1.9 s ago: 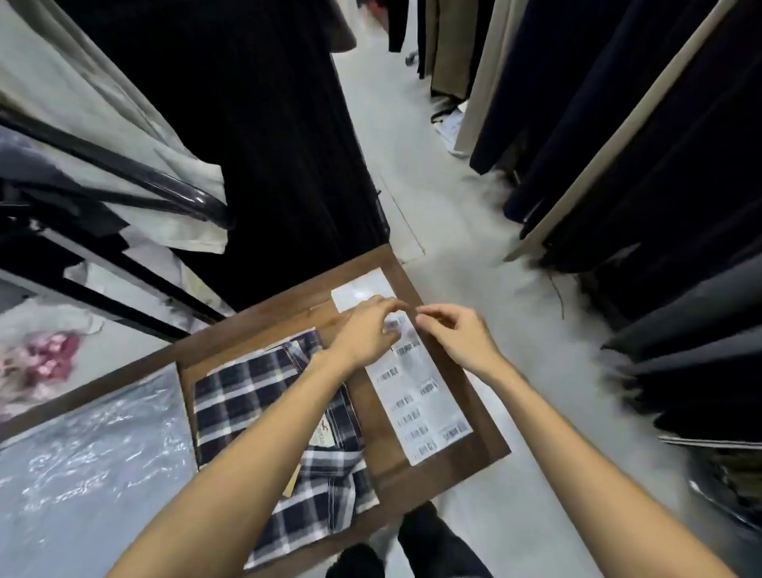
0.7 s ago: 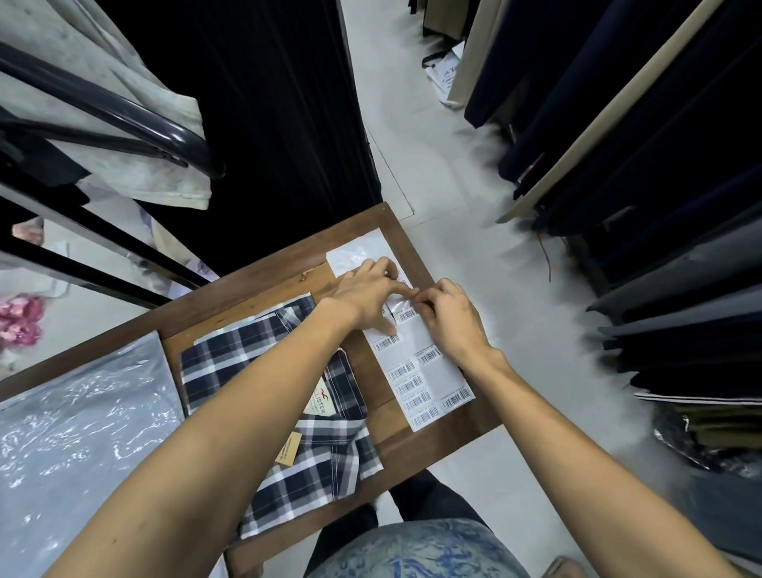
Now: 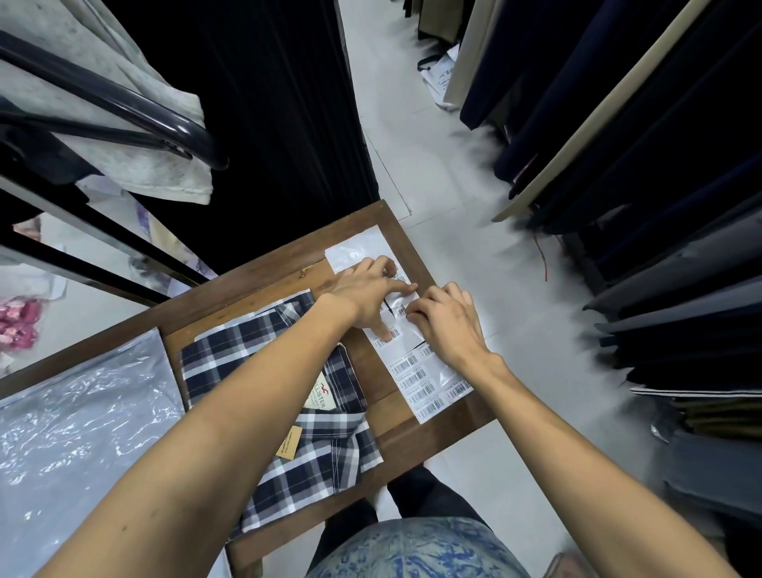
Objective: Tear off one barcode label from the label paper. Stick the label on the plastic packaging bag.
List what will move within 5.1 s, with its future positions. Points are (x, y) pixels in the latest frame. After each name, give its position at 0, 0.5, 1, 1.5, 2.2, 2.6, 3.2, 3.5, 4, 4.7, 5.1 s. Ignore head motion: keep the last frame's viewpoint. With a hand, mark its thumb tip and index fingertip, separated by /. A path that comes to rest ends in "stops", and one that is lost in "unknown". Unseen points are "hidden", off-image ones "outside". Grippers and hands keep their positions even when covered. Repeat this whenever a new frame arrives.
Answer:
small white barcode label: (407, 313) (404, 331) (410, 310) (345, 282) (63, 393) outside outside outside outside outside outside
left hand: (390, 338)/(412, 285) (389, 337)/(411, 285) (390, 325)/(410, 274) (343, 273)/(343, 269) (48, 401)/(40, 394) outside outside outside outside outside outside
right hand: (409, 313)/(408, 312) (405, 329)/(403, 330) (410, 308)/(409, 308) (336, 290)/(346, 277) (75, 389)/(76, 369) outside outside outside outside outside outside

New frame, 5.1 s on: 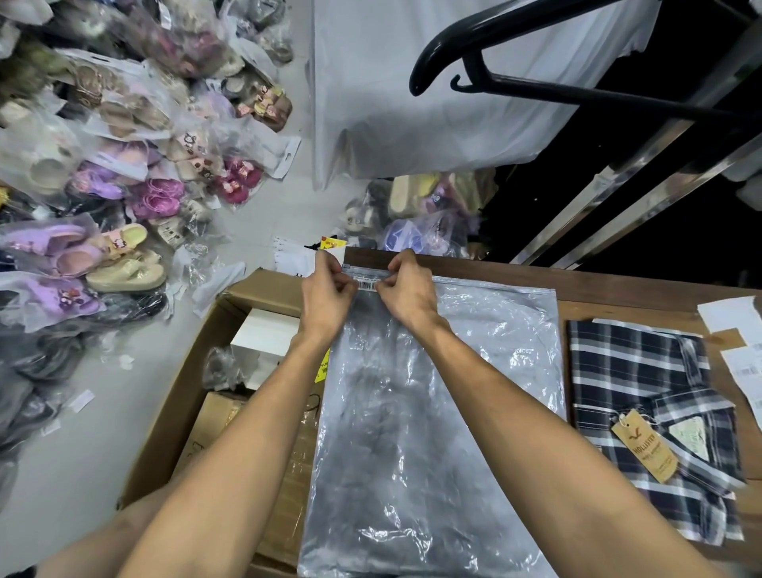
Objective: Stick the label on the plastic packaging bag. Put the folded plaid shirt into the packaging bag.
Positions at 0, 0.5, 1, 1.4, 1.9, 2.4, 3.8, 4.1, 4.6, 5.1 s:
small white barcode label: (367, 285) (368, 284) (366, 286) (365, 283) (367, 284) (367, 284) (367, 284) (367, 284) (367, 284) (388, 275)
left hand: (346, 287)/(336, 275) (354, 279)/(354, 275) (355, 281)/(353, 271) (356, 282)/(351, 272) (360, 304)/(352, 277) (360, 304)/(351, 278) (360, 303)/(357, 272) (368, 298)/(358, 280) (518, 376)/(484, 346) (537, 425)/(509, 353)
right hand: (384, 282)/(390, 270) (381, 285)/(393, 278) (379, 288)/(354, 274) (381, 287)/(370, 276) (387, 300)/(386, 290) (381, 305)/(375, 293) (409, 299)/(406, 290) (443, 316)/(442, 306) (562, 376)/(551, 344) (609, 454)/(594, 382)

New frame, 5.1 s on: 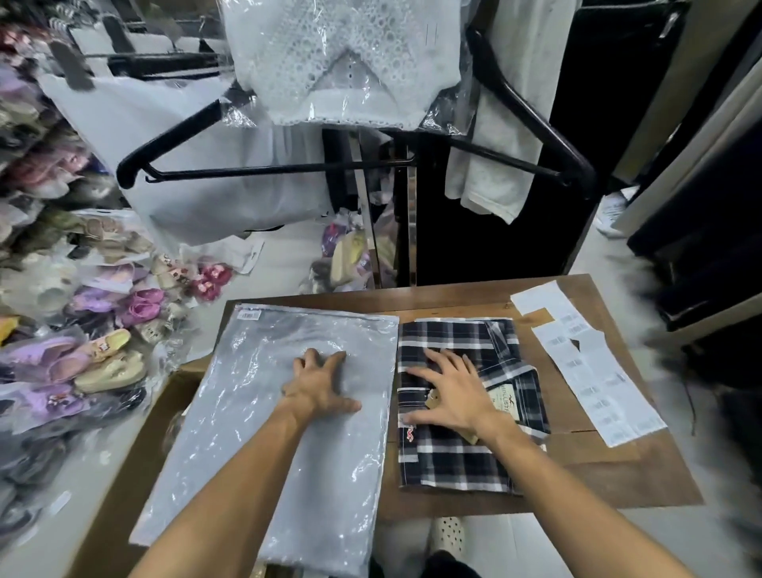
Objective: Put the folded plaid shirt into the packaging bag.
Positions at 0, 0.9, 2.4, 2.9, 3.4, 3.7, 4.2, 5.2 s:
small white barcode label: (249, 315) (357, 305) (375, 332) (370, 332) (377, 331) (373, 330) (376, 333) (381, 332)
translucent plastic packaging bag: (289, 423) (270, 399) (277, 412) (280, 413) (282, 417) (278, 412) stops
folded plaid shirt: (469, 402) (469, 402) (470, 411) (468, 408) (466, 412) (465, 410) (460, 419) (447, 433)
left hand: (359, 410)/(344, 358) (344, 405)/(355, 367) (378, 389)/(373, 394) (364, 384)/(360, 394) (350, 368)/(344, 384) (333, 354)/(323, 373) (377, 374)/(366, 384) (386, 380)/(381, 383)
right hand: (404, 419)/(407, 367) (406, 426)/(410, 372) (409, 457)/(396, 447) (410, 399)/(407, 403) (381, 411)/(384, 407) (381, 412)/(385, 408) (436, 339)/(459, 327) (402, 441)/(399, 392)

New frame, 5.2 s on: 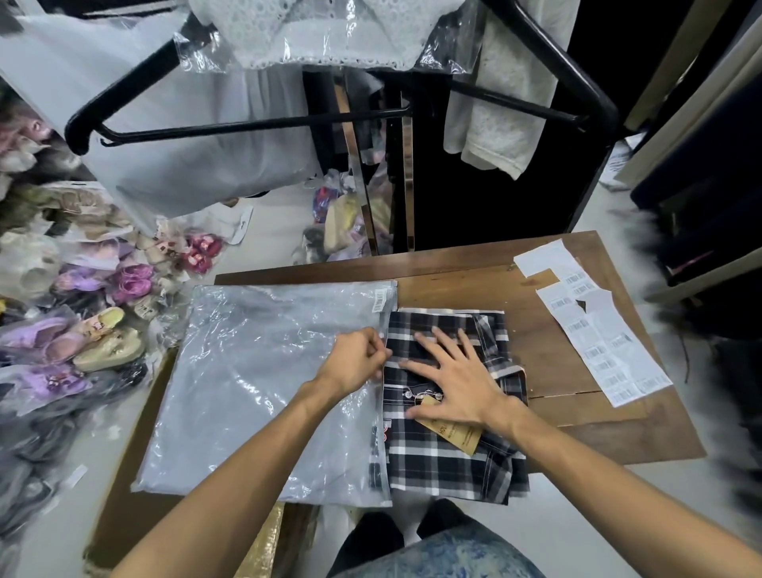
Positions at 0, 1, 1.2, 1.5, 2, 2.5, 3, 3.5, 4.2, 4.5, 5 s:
folded plaid shirt: (450, 399) (415, 386) (415, 388) (405, 384) (400, 385) (410, 376) (393, 389) (375, 392) (341, 394) (323, 394) (279, 390)
left hand: (387, 351)/(382, 354) (384, 368)/(385, 357) (384, 367)/(382, 360) (384, 367)/(383, 363) (382, 365)/(389, 343) (379, 369)/(387, 358) (381, 368)/(389, 362) (383, 371)/(389, 375) (383, 371)/(385, 366) (380, 370)/(378, 365) (379, 368)/(370, 366)
right hand: (405, 411)/(401, 362) (409, 396)/(411, 351) (449, 365)/(463, 336) (426, 376)/(449, 343) (441, 360)/(464, 351) (447, 357)/(444, 352) (433, 371)/(426, 358) (416, 341)/(422, 340) (411, 355)/(409, 357) (416, 330)/(379, 361) (397, 326)/(368, 366)

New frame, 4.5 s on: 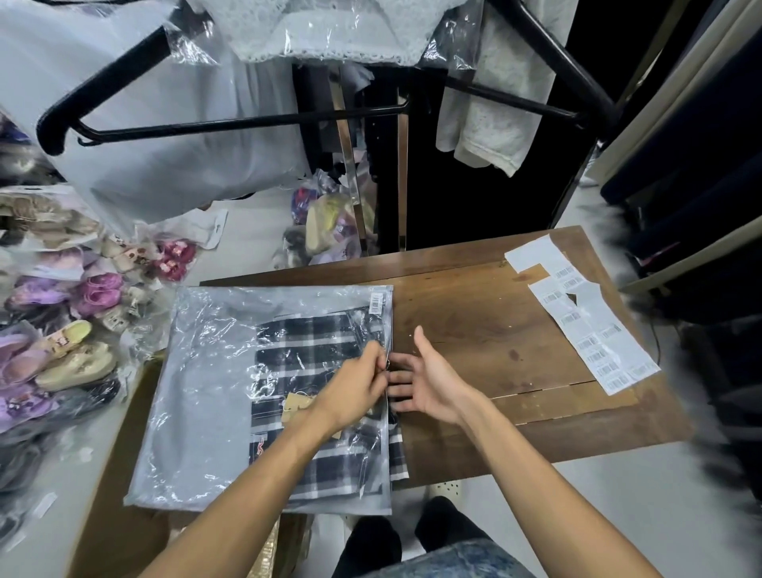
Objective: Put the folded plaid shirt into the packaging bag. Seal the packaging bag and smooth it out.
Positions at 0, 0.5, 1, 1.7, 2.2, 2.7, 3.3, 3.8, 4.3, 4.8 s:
small white barcode label: (376, 304) (374, 300) (375, 303) (378, 310) (377, 309) (399, 292) (405, 272) stops
translucent plastic packaging bag: (272, 393) (270, 390) (272, 390) (265, 388) (264, 391) (294, 375) (305, 357) (304, 358) (303, 353) (302, 349)
folded plaid shirt: (324, 400) (279, 400) (278, 397) (282, 399) (282, 401) (310, 385) (322, 366) stops
left hand: (382, 373)/(380, 368) (381, 371)/(373, 369) (384, 350)/(384, 342) (373, 303)/(383, 289) (381, 313)/(384, 289) (408, 395)/(405, 332) (422, 372)/(413, 310) (413, 398)/(421, 349) (414, 396)/(423, 347) (392, 322)/(402, 306)
right hand: (416, 330)/(379, 363) (396, 327)/(370, 369) (398, 289)/(392, 298) (390, 299)/(389, 307) (392, 355)/(389, 360) (414, 338)/(413, 345) (424, 371)/(423, 380) (428, 374)/(427, 381) (428, 429)/(432, 436) (406, 410)/(408, 392)

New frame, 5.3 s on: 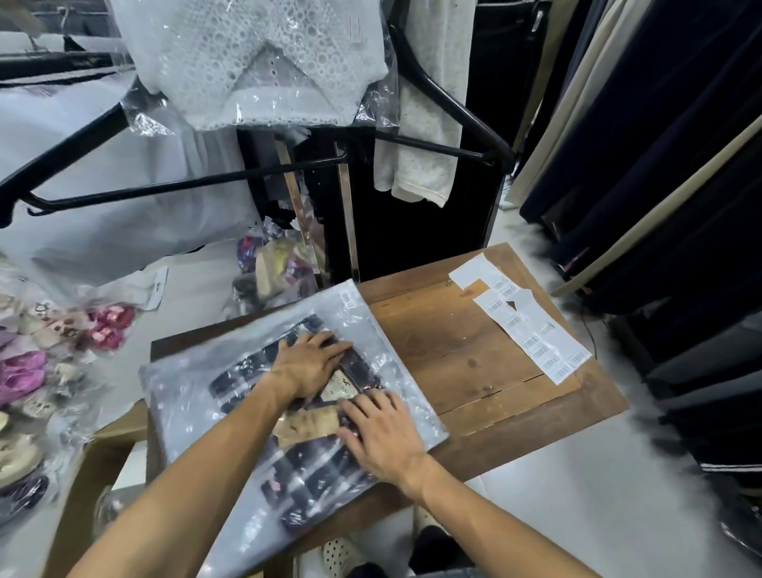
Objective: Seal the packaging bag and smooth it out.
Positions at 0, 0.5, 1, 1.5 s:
small white barcode label: (346, 297) (302, 311) (281, 328) (266, 314)
translucent plastic packaging bag: (283, 423) (343, 439) (369, 429) (360, 401)
folded plaid shirt: (307, 420) (357, 421) (368, 409) (358, 378)
left hand: (340, 354)/(349, 340) (340, 382)/(336, 356) (350, 421)/(332, 384) (349, 397)/(322, 364)
right hand: (342, 424)/(347, 399) (357, 394)/(374, 375) (389, 403)/(397, 369) (386, 380)/(391, 340)

